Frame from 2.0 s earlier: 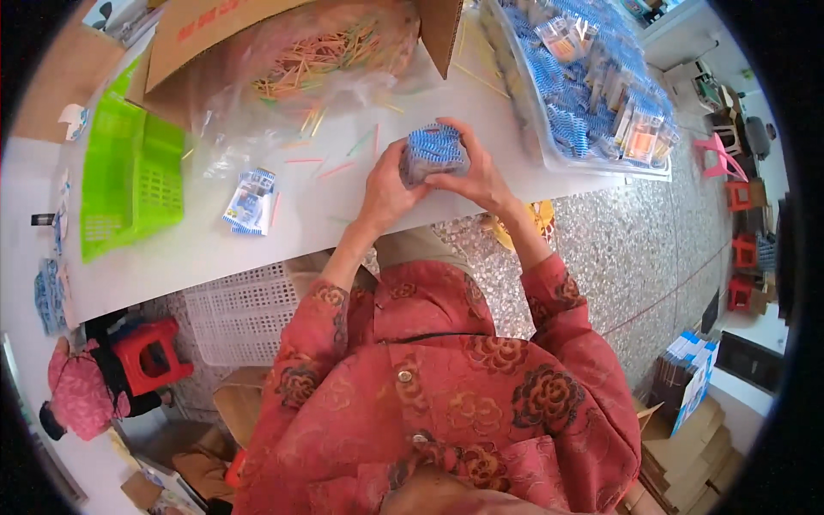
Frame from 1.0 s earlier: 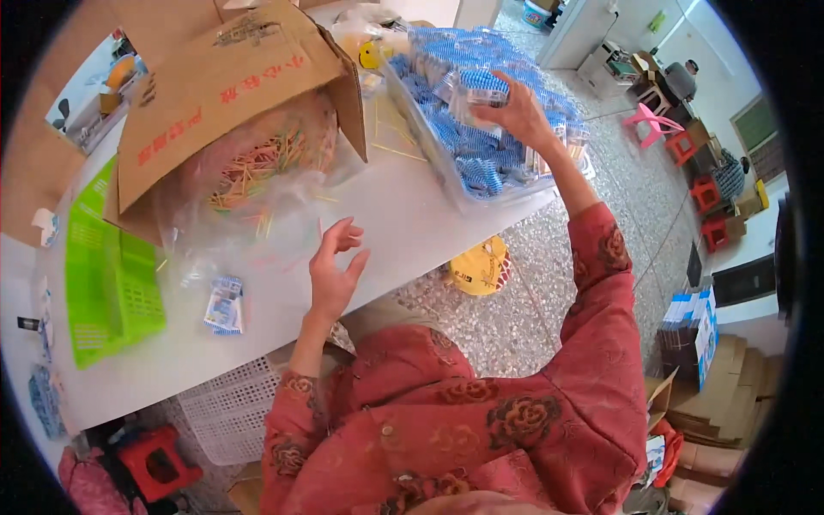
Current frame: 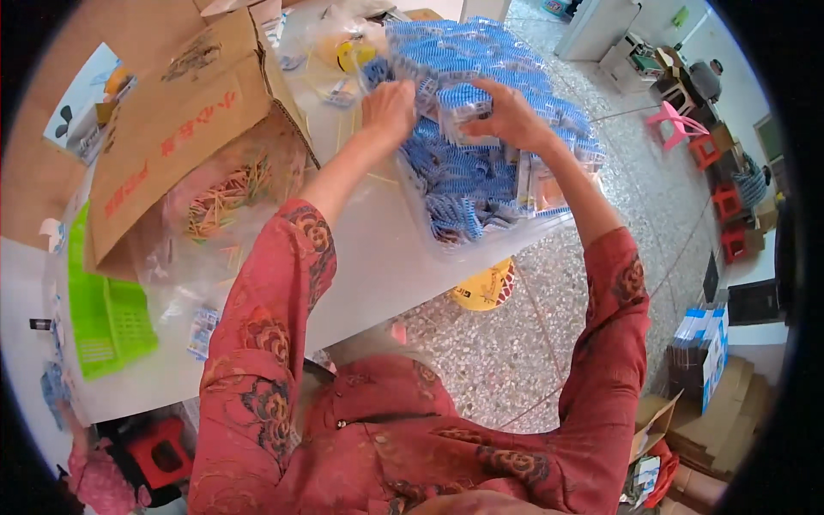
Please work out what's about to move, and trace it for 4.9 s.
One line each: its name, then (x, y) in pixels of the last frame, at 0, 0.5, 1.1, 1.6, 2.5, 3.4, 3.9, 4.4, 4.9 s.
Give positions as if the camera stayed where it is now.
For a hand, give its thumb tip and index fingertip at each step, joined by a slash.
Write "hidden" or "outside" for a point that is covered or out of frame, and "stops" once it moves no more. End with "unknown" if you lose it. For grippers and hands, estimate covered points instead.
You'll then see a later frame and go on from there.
small blue-and-white plastic packet: (202, 333) (202, 333) (202, 333) (202, 333) (204, 325) (209, 328) (207, 353) (236, 349) (233, 359)
left hand: (405, 105)/(406, 95) (445, 74)/(441, 69) (454, 121)/(458, 109) (451, 131)/(449, 119) (216, 324)/(199, 318) (205, 331)/(200, 336) (211, 355)/(210, 360) (249, 353)/(245, 353) (256, 350)/(256, 354)
right hand: (462, 126)/(467, 76) (459, 119)/(462, 74) (472, 92)/(461, 55) (477, 104)/(467, 88) (348, 269)/(325, 259) (263, 328)/(252, 324) (218, 330)/(211, 315) (241, 333)/(236, 325) (242, 353)/(214, 342)

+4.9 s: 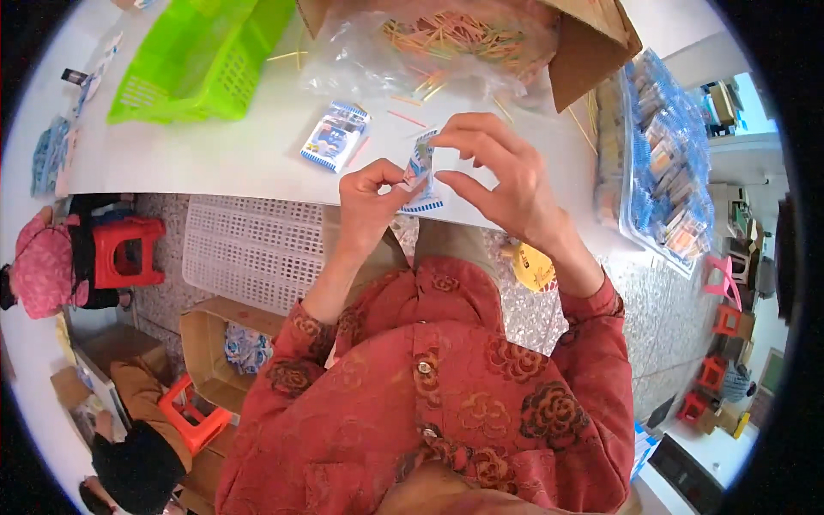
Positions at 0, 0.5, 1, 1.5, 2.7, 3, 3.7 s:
small blue-and-white plastic packet: (421, 174) (429, 201) (440, 218) (427, 176) (405, 179) (377, 186) (383, 185)
left hand: (412, 184)/(408, 188) (425, 201)/(421, 204) (433, 221)/(427, 217) (419, 190)/(419, 182) (398, 192)/(396, 181) (400, 200)/(401, 185) (383, 198)/(383, 187)
right hand: (447, 176)/(439, 140) (458, 200)/(451, 190) (454, 217)/(457, 206) (428, 175)/(425, 165) outside (391, 14)/(387, 8) outside

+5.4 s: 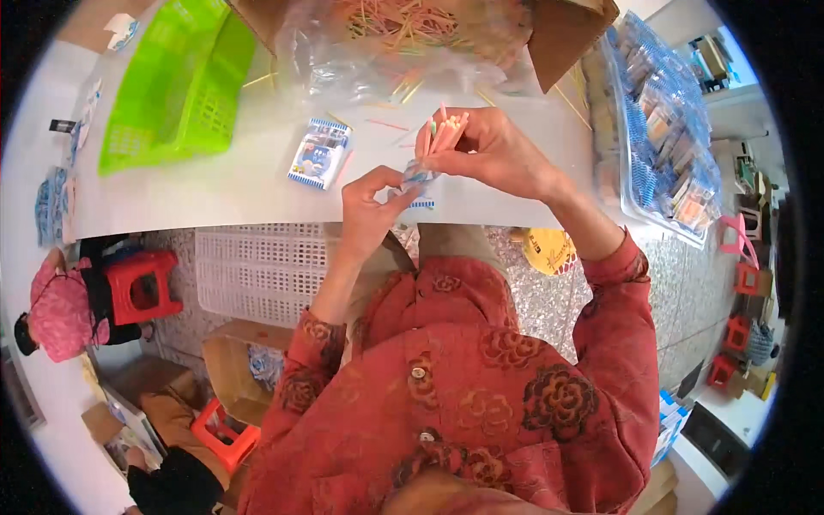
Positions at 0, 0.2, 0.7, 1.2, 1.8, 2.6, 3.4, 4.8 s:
small blue-and-white plastic packet: (418, 183) (422, 181) (423, 167) (417, 135) (412, 147) (412, 157) (528, 140) (534, 133)
bunch of thin colored sticks: (442, 136) (439, 141) (425, 143) (418, 123) (414, 144) (417, 165) (525, 146) (535, 136)
left hand: (413, 190)/(404, 187) (415, 189)/(411, 185) (421, 181)/(417, 176) (414, 152)/(411, 150) (407, 161)/(407, 150) (402, 160)/(403, 154) (355, 158)/(352, 149) (311, 151)/(304, 152)
right hand: (428, 158)/(434, 160) (429, 164)/(431, 161) (425, 129)/(417, 134) (431, 78)/(411, 78) (420, 121)/(405, 94) (431, 141)/(427, 138) (528, 138)/(522, 131) (450, 137)/(443, 118)

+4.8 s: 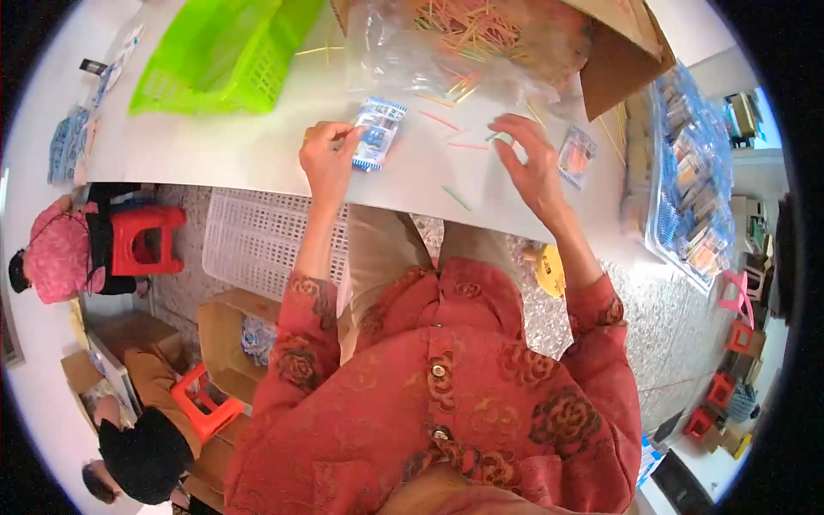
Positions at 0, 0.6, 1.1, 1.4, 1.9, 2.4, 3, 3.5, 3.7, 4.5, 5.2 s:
small blue-and-white plastic packet: (375, 133) (416, 151) (438, 162) (445, 172) (435, 167) (450, 177) (441, 181) (398, 165) (363, 163) (356, 135) (445, 109)
left hand: (355, 131)/(348, 131) (408, 153)/(397, 154) (428, 171)/(417, 173) (438, 180)/(428, 181) (433, 175)/(420, 181) (444, 180)/(436, 183) (434, 182)/(433, 173) (401, 172)/(402, 161) (366, 171)/(366, 159) (350, 140)/(348, 124) (443, 118)/(445, 114)
right hand: (498, 144)/(495, 125) (422, 134)/(430, 129) (441, 146)/(443, 137) (450, 154)/(449, 147) (456, 161)/(452, 133) (473, 183)/(463, 170) (454, 178)/(460, 173) (488, 172)/(486, 151) (512, 197)/(509, 189) (510, 142)/(503, 134) (443, 8)/outside

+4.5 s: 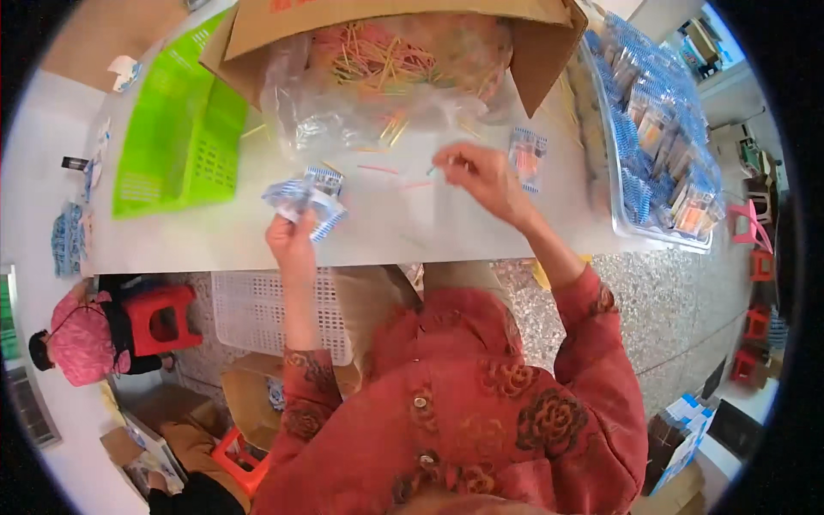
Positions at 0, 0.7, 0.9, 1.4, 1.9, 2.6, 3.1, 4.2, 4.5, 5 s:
small blue-and-white plastic packet: (305, 205) (367, 143) (362, 142) (363, 147) (364, 158) (381, 143) (371, 142) (377, 120) stops
bunch of thin colored sticks: hidden hidden hidden hidden (395, 105) (397, 84) (387, 84) (386, 103) (385, 104) (382, 112)
left hand: (303, 210)/(297, 195) (382, 164)/(384, 159) (381, 162)/(383, 159) (383, 165)/(383, 162) (377, 173)/(377, 168) (389, 159)/(384, 157) (386, 155)/(385, 151) (383, 130)/(386, 119) (379, 134)/(383, 122) (376, 135)/(379, 124)
right hand: (447, 170)/(440, 163) (361, 49)/(361, 36) (351, 43)/(352, 28) (375, 51)/(375, 32) (388, 116)/(392, 110) (385, 106)/(390, 113) (378, 110)/(381, 109) (383, 85)/(380, 85) (387, 76)/(381, 75) (382, 85)/(369, 79)

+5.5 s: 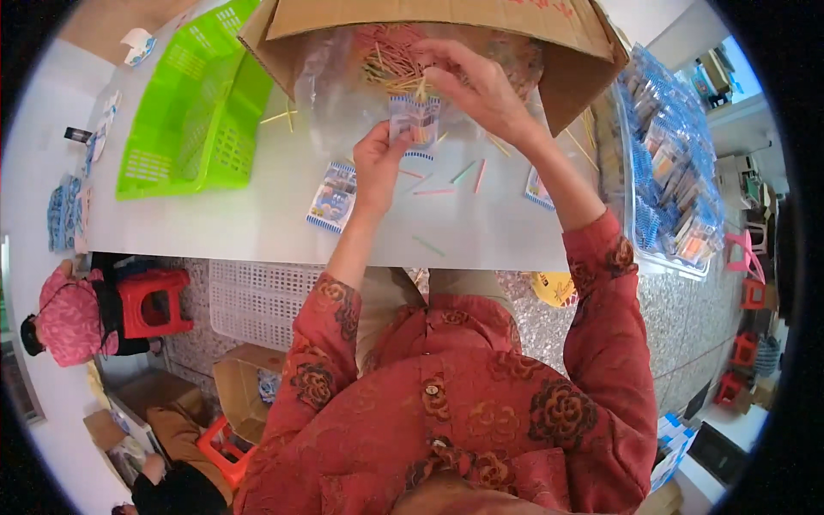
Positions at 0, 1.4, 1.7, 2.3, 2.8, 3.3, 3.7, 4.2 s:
small blue-and-white plastic packet: (413, 124) (465, 199) (543, 195) (538, 184) stops
small blue-and-white plastic packet: (333, 196) (333, 196) (333, 196) (333, 196) (341, 197) (340, 194) (338, 196) (368, 218)
bunch of thin colored sticks: (417, 124) (457, 203) (538, 196) (542, 185) stops
left hand: (409, 133)/(415, 124) (444, 199)/(440, 179) (374, 196)/(369, 179) (334, 196)/(315, 183) (328, 186)/(319, 186) (325, 185)/(322, 188) (322, 184)/(317, 183) (363, 202)/(358, 200)
right hand: (429, 84)/(418, 63) (461, 205)/(458, 192) (540, 191)/(538, 178) (557, 180)/(562, 157) (519, 187)/(511, 173) (492, 198)/(483, 190) (471, 204)/(464, 192) (388, 202)/(396, 193)

